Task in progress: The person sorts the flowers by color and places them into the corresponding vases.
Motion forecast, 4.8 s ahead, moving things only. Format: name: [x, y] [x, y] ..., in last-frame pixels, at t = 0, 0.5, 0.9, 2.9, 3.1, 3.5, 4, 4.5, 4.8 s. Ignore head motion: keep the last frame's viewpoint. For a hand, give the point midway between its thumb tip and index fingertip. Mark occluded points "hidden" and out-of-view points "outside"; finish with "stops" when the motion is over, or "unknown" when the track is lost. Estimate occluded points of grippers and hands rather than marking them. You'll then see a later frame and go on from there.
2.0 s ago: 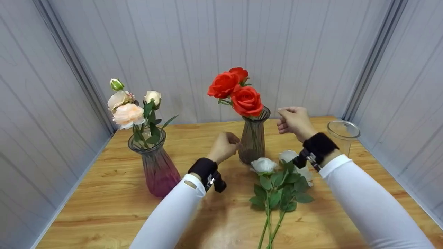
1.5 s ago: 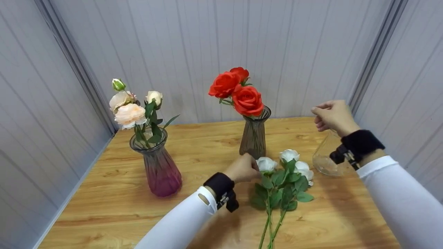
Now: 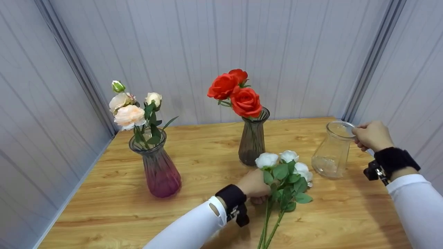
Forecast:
white rose: [271, 185] [277, 165] [281, 144] hidden hidden [271, 117] [280, 115] [287, 102] [296, 103]
clear glass vase: [334, 151] [334, 150] [334, 150] [324, 150] stops
left hand: [265, 190] [269, 171] [278, 156] unknown
right hand: [351, 130] [352, 130] [352, 130] [340, 130] stops

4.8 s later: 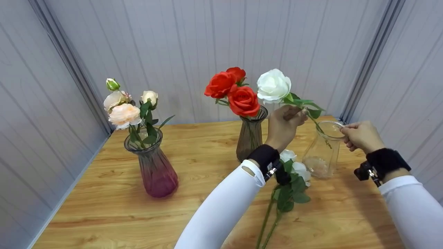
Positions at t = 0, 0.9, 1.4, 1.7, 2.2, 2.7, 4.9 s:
white rose: [294, 102] [309, 102] stops
white rose: [284, 175] [284, 175] [284, 175] [284, 175] [280, 180] [279, 169] [247, 123]
left hand: [303, 111] [299, 138] [274, 173] [267, 187] [272, 197] [263, 180] [275, 123]

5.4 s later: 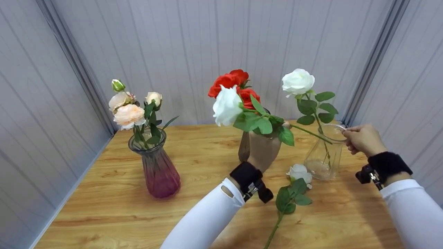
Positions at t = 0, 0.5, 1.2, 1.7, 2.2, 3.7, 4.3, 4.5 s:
white rose: [256, 116] [265, 120] [282, 119] [290, 115] [298, 111] [314, 115] stops
left hand: [284, 121] [289, 124] [296, 120] unknown

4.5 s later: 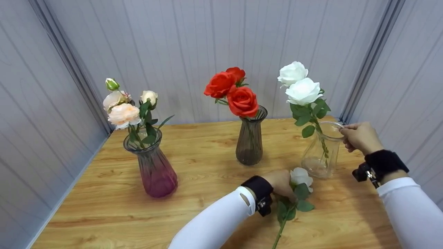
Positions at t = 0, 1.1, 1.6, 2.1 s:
white rose: [293, 200] [283, 186] [283, 179] [283, 172]
left hand: [291, 196] [287, 183] [275, 177] [274, 173]

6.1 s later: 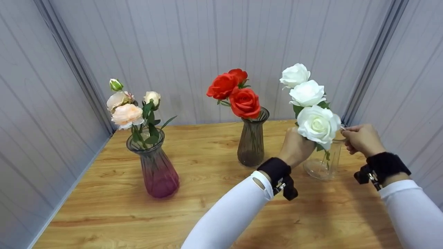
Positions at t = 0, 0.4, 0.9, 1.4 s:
right hand: [339, 131] [342, 134] [342, 136] [351, 133]

